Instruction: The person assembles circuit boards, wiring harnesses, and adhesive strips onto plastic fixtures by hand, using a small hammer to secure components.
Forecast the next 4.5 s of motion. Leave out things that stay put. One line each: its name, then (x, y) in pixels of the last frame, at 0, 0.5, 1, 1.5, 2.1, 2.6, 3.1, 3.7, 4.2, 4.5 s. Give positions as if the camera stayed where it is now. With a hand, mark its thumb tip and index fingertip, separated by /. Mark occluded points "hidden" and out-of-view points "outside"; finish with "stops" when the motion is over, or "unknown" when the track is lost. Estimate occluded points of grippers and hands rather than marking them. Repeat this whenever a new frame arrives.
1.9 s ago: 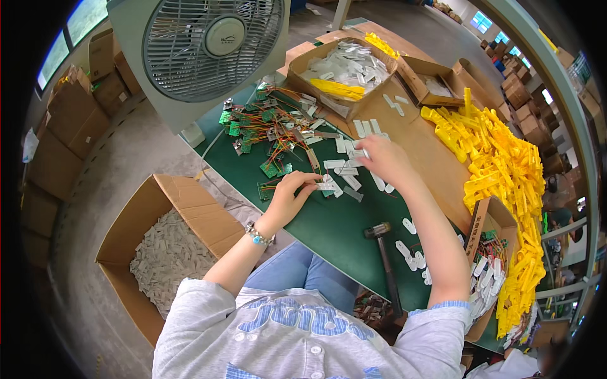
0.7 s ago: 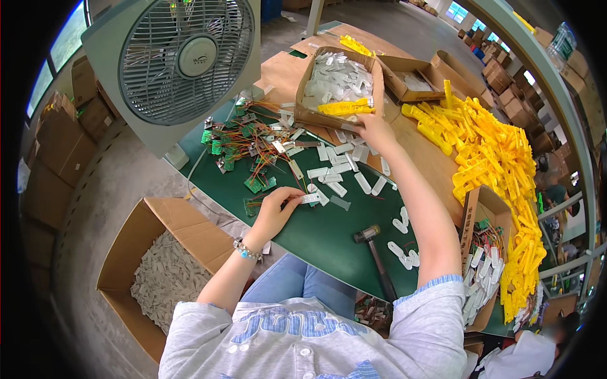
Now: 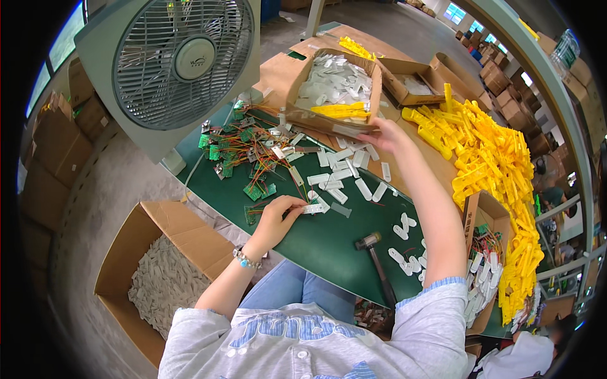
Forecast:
cardboard box of white and yellow plastic parts: (335, 92) (309, 92) stops
shallow printed cardboard box of clear strips: (413, 82) (406, 82) (402, 81) (400, 46) (413, 91) (420, 173) (383, 141) (409, 133) stops
right hand: (363, 112)/(359, 118) (388, 101)/(394, 94) (403, 103)/(406, 95) (397, 90)/(406, 84) (426, 161)/(433, 156) (421, 216)/(443, 194) (390, 178)/(411, 151) (379, 120)/(390, 95) (357, 122)/(363, 97) (384, 128)/(387, 127)

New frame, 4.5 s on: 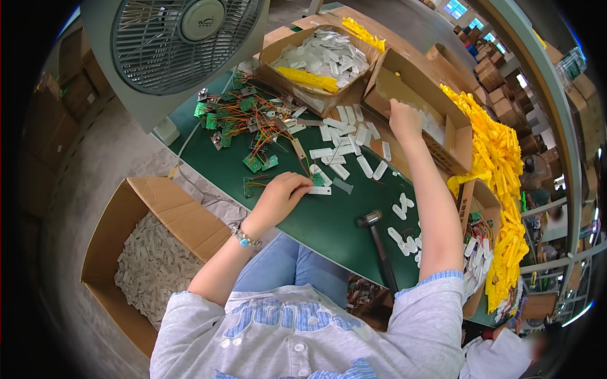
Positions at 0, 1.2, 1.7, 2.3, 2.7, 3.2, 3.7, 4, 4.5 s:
handful of clear plastic strips: hidden (400, 128) (397, 127) (433, 130) (409, 172) (400, 183) stops
right hand: (391, 111)/(393, 110) (405, 149)/(404, 123) (397, 141)/(398, 123) (430, 130)/(427, 121) (408, 177)/(404, 163) (402, 131)/(399, 116) (392, 138)/(388, 124) (413, 133)/(410, 131) (426, 157)/(425, 155)

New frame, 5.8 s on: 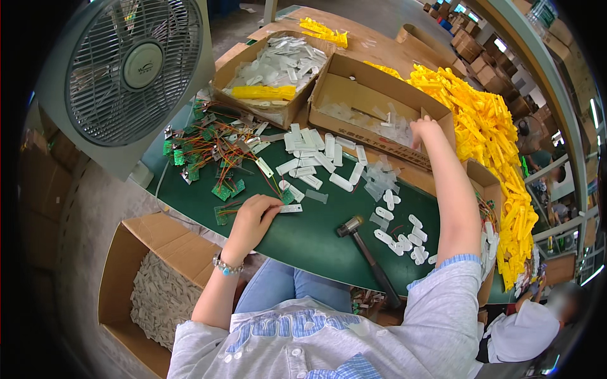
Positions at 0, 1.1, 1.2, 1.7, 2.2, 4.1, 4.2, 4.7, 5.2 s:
small bunch of clear plastic strips: hidden (370, 116) (383, 104) (403, 170) hidden hidden hidden hidden hidden
green circuit board wired to a white LED strip: (257, 211) (257, 211) (257, 211) (256, 209) (252, 209) (257, 206) (257, 206) (286, 236) (288, 237)
white oblong plastic housing: (341, 183) (341, 183) (341, 183) (341, 183) hidden (340, 174) (340, 174) (328, 249) (327, 250)
left hand: (276, 210)/(278, 205) (277, 209)/(279, 204) (278, 209)/(279, 205) (276, 207)/(278, 202) (272, 205)/(274, 199) (278, 203)/(280, 196) (278, 204)/(280, 197) (315, 245)/(319, 239) (312, 248)/(313, 243)
right hand: (414, 152)/(412, 127) (373, 123)/(373, 116) (382, 113)/(383, 109) (402, 171)/(400, 166) (357, 222)/(340, 207) (346, 180)/(347, 176) (345, 179)/(346, 173) (333, 252)/(341, 234) (330, 260)/(326, 250)

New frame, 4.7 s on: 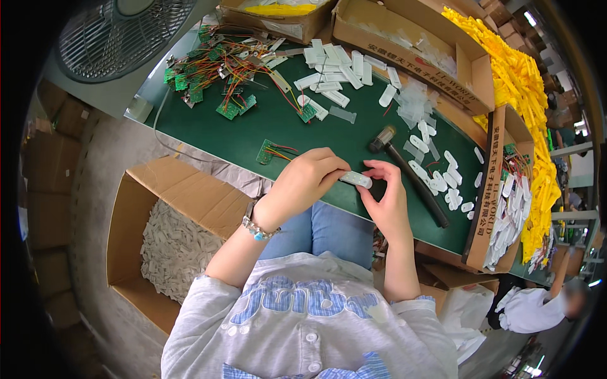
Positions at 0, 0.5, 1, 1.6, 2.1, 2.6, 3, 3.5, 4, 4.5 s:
clear plastic strip: (432, 150) (432, 150) (432, 150) (432, 150) (432, 150) (432, 150) (433, 148) (379, 173) (381, 171) (349, 180)
left hand: (340, 174)/(345, 167) (336, 178)/(337, 172) (321, 193)/(328, 186) (326, 187)/(329, 176) (323, 184)/(337, 168) (327, 185)/(340, 172) (334, 188)/(343, 174) (337, 190)/(345, 174) (335, 190)/(345, 171) (335, 191)/(347, 164)
right hand: (359, 185)/(370, 163) (355, 194)/(352, 181) (355, 197)/(348, 180) (355, 197)/(345, 180) (353, 196)/(343, 182) (376, 182)/(373, 175) (436, 157)/(438, 154) (380, 188)/(381, 182) (385, 184)/(388, 179) (357, 191)/(353, 179)

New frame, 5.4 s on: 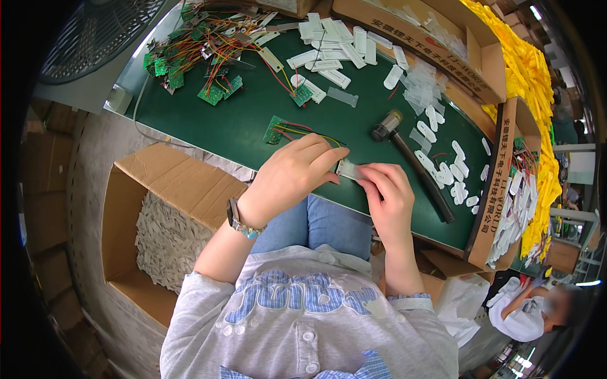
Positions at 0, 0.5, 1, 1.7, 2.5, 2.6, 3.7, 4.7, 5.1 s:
small black-handled hammer: (415, 164) (415, 164) (415, 164) (415, 164) (416, 164) (415, 164) (428, 207) (409, 175) (408, 184)
right hand: (359, 182)/(362, 170) (360, 181)/(362, 169) (359, 182)/(360, 169) (359, 184)/(351, 169) (420, 182)/(432, 169) (423, 183)/(434, 171) (416, 228)/(427, 217) (414, 204)/(424, 189) (365, 194)/(373, 175)

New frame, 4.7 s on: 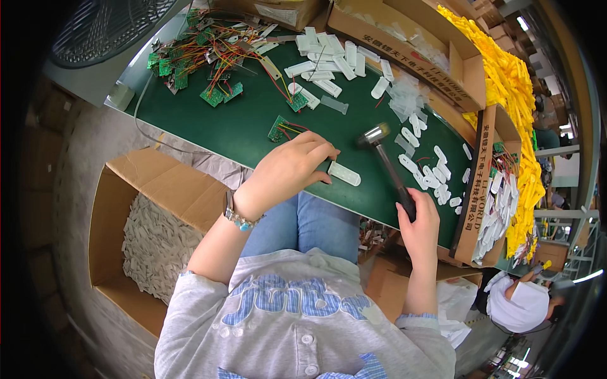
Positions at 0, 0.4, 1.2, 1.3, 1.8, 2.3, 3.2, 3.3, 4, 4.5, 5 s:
green circuit board wired to a white LED strip: (311, 148) (310, 150) (520, 134) (544, 159) (513, 167) hidden hidden hidden hidden hidden hidden
white oblong plastic housing: (344, 174) (341, 174) (539, 172) (545, 191) (524, 176) hidden hidden hidden hidden hidden hidden
clear plastic strip: (344, 174) (341, 174) (539, 172) (545, 191) (524, 176) hidden hidden hidden hidden hidden hidden
white oblong plastic housing: (360, 64) (360, 64) (360, 64) (360, 64) (360, 64) (353, 56) (356, 76) (356, 74) (371, 121) (352, 172) (347, 182)
left hand: (327, 181)/(332, 156) (322, 177)/(329, 159) (315, 161)/(316, 109) (321, 161)/(329, 114) (325, 161)/(329, 131) (328, 161)/(332, 131) (324, 157)/(326, 131) (323, 156)/(325, 131) (323, 156)/(326, 129) (321, 157)/(325, 129) (324, 181)/(336, 161)
right hand: (400, 205)/(409, 190) (354, 195)/(361, 177) (534, 177)/(544, 166) (542, 193)/(549, 188) (523, 171)/(527, 167) (358, 73)/(362, 67) (359, 78)/(364, 73) (349, 77)/(359, 70) (363, 127)/(366, 112) (341, 183)/(354, 157) (346, 190)/(356, 172)

